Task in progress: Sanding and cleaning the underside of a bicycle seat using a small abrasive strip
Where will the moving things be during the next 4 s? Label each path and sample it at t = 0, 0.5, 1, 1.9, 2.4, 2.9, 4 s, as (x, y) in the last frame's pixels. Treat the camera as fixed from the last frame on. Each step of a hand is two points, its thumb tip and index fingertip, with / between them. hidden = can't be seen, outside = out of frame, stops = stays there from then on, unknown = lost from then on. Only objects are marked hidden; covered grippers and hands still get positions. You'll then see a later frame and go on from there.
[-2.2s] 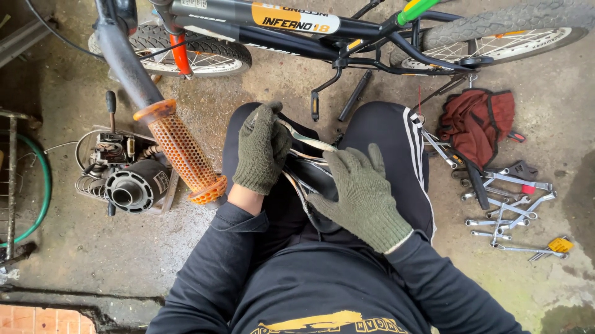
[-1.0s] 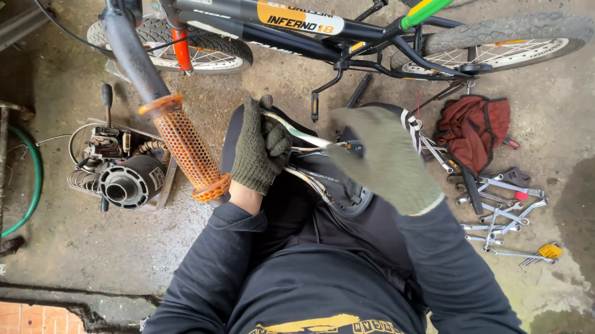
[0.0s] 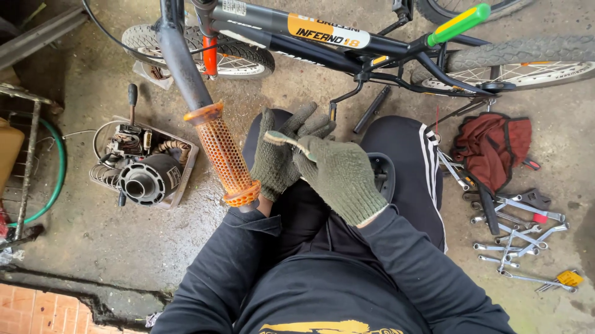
black bicycle seat: (372, 176) (377, 173) (329, 180) (355, 172) (367, 172) (376, 175) (369, 171)
worn white toothbrush: (292, 142) (302, 138) (339, 135) (336, 187) (359, 186) (367, 195) (353, 193)
left hand: (264, 113)/(313, 106) (271, 114)/(318, 110) (307, 143)/(317, 140) (309, 136)/(332, 145) (329, 126)/(332, 134) (334, 120)/(338, 133) (320, 129)/(336, 129)
right hand: (298, 159)/(304, 147) (309, 159)/(313, 142) (329, 139)/(332, 131) (343, 203)/(352, 193) (373, 201)/(381, 188) (388, 216)/(386, 187) (371, 210)/(370, 187)

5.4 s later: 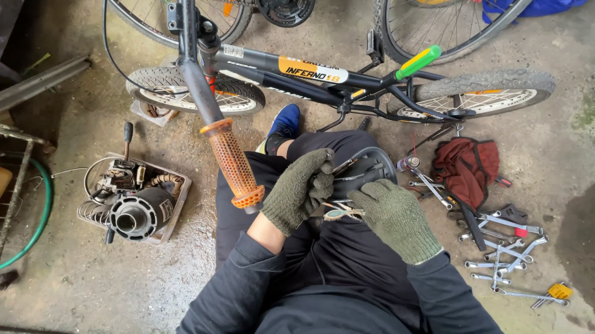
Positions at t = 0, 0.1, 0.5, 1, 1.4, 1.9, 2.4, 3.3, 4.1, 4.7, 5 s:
black bicycle seat: (358, 178) (359, 177) (375, 175) (390, 181) (393, 187) (398, 192) (389, 216) stops
worn white toothbrush: (346, 213) (348, 215) (361, 215) (366, 224) (371, 235) (399, 224) (392, 188) (401, 176) (417, 171) (407, 171) (409, 168)
left hand: (318, 152)/(329, 164) (307, 157)/(333, 164) (347, 146)/(357, 152) (372, 151)/(377, 155) (375, 150)/(381, 153) (379, 155)/(390, 159) (385, 161)/(400, 160) (393, 162)/(405, 160) (390, 156)/(401, 159) (392, 157)/(397, 168) (390, 157)/(399, 165)
right hand: (363, 212)/(351, 193) (367, 213)/(355, 194) (376, 212)/(366, 194) (381, 218)/(372, 199) (384, 230)/(375, 208) (390, 218)/(394, 197) (391, 194)/(396, 172) (394, 192)/(398, 177) (417, 196)/(420, 178) (406, 196)/(414, 172) (406, 193)/(414, 175)

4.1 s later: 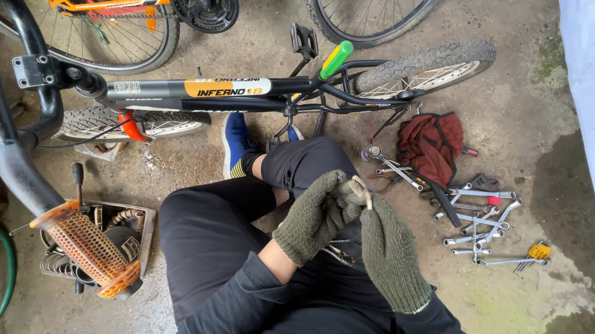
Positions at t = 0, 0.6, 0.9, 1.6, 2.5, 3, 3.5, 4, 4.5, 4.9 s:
black bicycle seat: (348, 241) (344, 240) (346, 240) (346, 241) (342, 243) (344, 238) (340, 239) (342, 241) (336, 238) (338, 238)
worn white toothbrush: (363, 191) (353, 191) (357, 186) (356, 184) (355, 192) (356, 184) (352, 187) stops
left hand: (333, 178)/(345, 180) (334, 181)/(340, 194) (335, 178)/(345, 186) (336, 178)/(343, 186) (331, 183)/(340, 187) (339, 185)/(347, 188) (332, 180)/(336, 191) (335, 182)/(338, 195) (327, 184)/(334, 183) (324, 186)/(333, 184)
right hand: (365, 219)/(367, 198) (356, 218)/(361, 191) (357, 214)/(363, 193) (357, 213)/(363, 193) (355, 219)/(360, 193) (356, 213)/(364, 191) (340, 221)/(355, 192) (353, 214)/(354, 191) (347, 216)/(353, 195) (341, 223)/(354, 196)

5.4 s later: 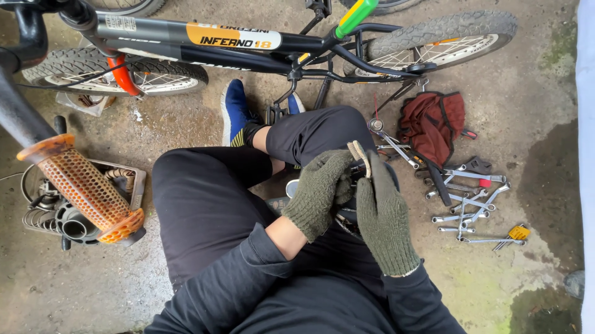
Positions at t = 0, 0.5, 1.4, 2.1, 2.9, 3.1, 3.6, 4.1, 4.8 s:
worn white toothbrush: (363, 157) (360, 158) (361, 156) (360, 157) (361, 156) (366, 158) (372, 159) (387, 169) (368, 172)
left hand: (334, 157)/(350, 162) (341, 146)/(344, 152) (348, 152)/(353, 158) (337, 144)/(337, 158) (339, 146)/(343, 150) (340, 152)/(341, 151) (349, 157)/(351, 158) (359, 173)/(360, 174) (349, 172)/(352, 168)
right hand: (356, 181)/(378, 156) (357, 179)/(369, 150) (361, 186)/(371, 157) (359, 187)/(368, 157) (360, 187)/(369, 158) (357, 183)/(375, 160) (368, 186)/(380, 160) (366, 189)/(372, 179) (359, 189)/(365, 172)

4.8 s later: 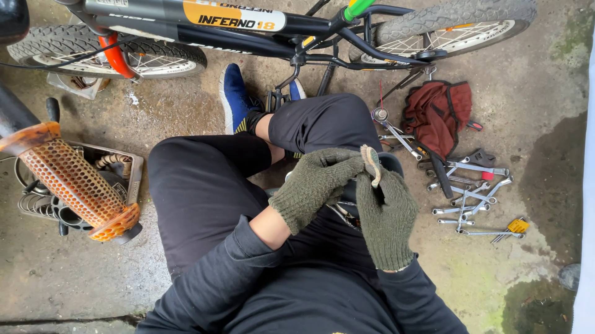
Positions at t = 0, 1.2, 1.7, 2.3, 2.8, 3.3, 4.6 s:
black bicycle seat: (350, 193) (347, 191) (346, 191) (348, 191) (340, 192) stops
worn white toothbrush: (373, 164) (362, 153) (358, 152) (365, 144) (350, 151) (350, 152) (351, 147)
left hand: (352, 164)/(355, 159) (344, 153)/(352, 159) (340, 150)/(351, 152) (342, 154)/(351, 159) (334, 137)/(335, 137) (330, 136)/(329, 138) (329, 138)/(330, 139)
right hand: (363, 181)/(369, 164) (354, 177)/(370, 159) (352, 175)/(364, 164) (365, 172)/(373, 157) (350, 173)/(362, 152) (353, 176)/(364, 154) (351, 167)/(363, 158)

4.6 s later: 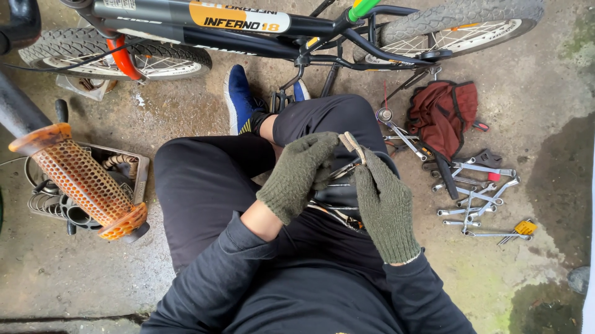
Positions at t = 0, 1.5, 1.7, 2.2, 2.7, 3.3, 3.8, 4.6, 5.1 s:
left hand: (332, 138)/(333, 140) (359, 153)/(360, 157) (350, 151)/(363, 159) (345, 146)/(349, 151) (336, 136)/(342, 149) (343, 151)/(345, 157) (333, 139)/(340, 148) (345, 149)/(349, 154) (335, 141)/(342, 148)
right hand: (354, 167)/(367, 158) (348, 170)/(370, 144) (359, 173)/(366, 152) (362, 171)/(367, 152) (357, 171)/(373, 147) (354, 166)/(365, 146) stops

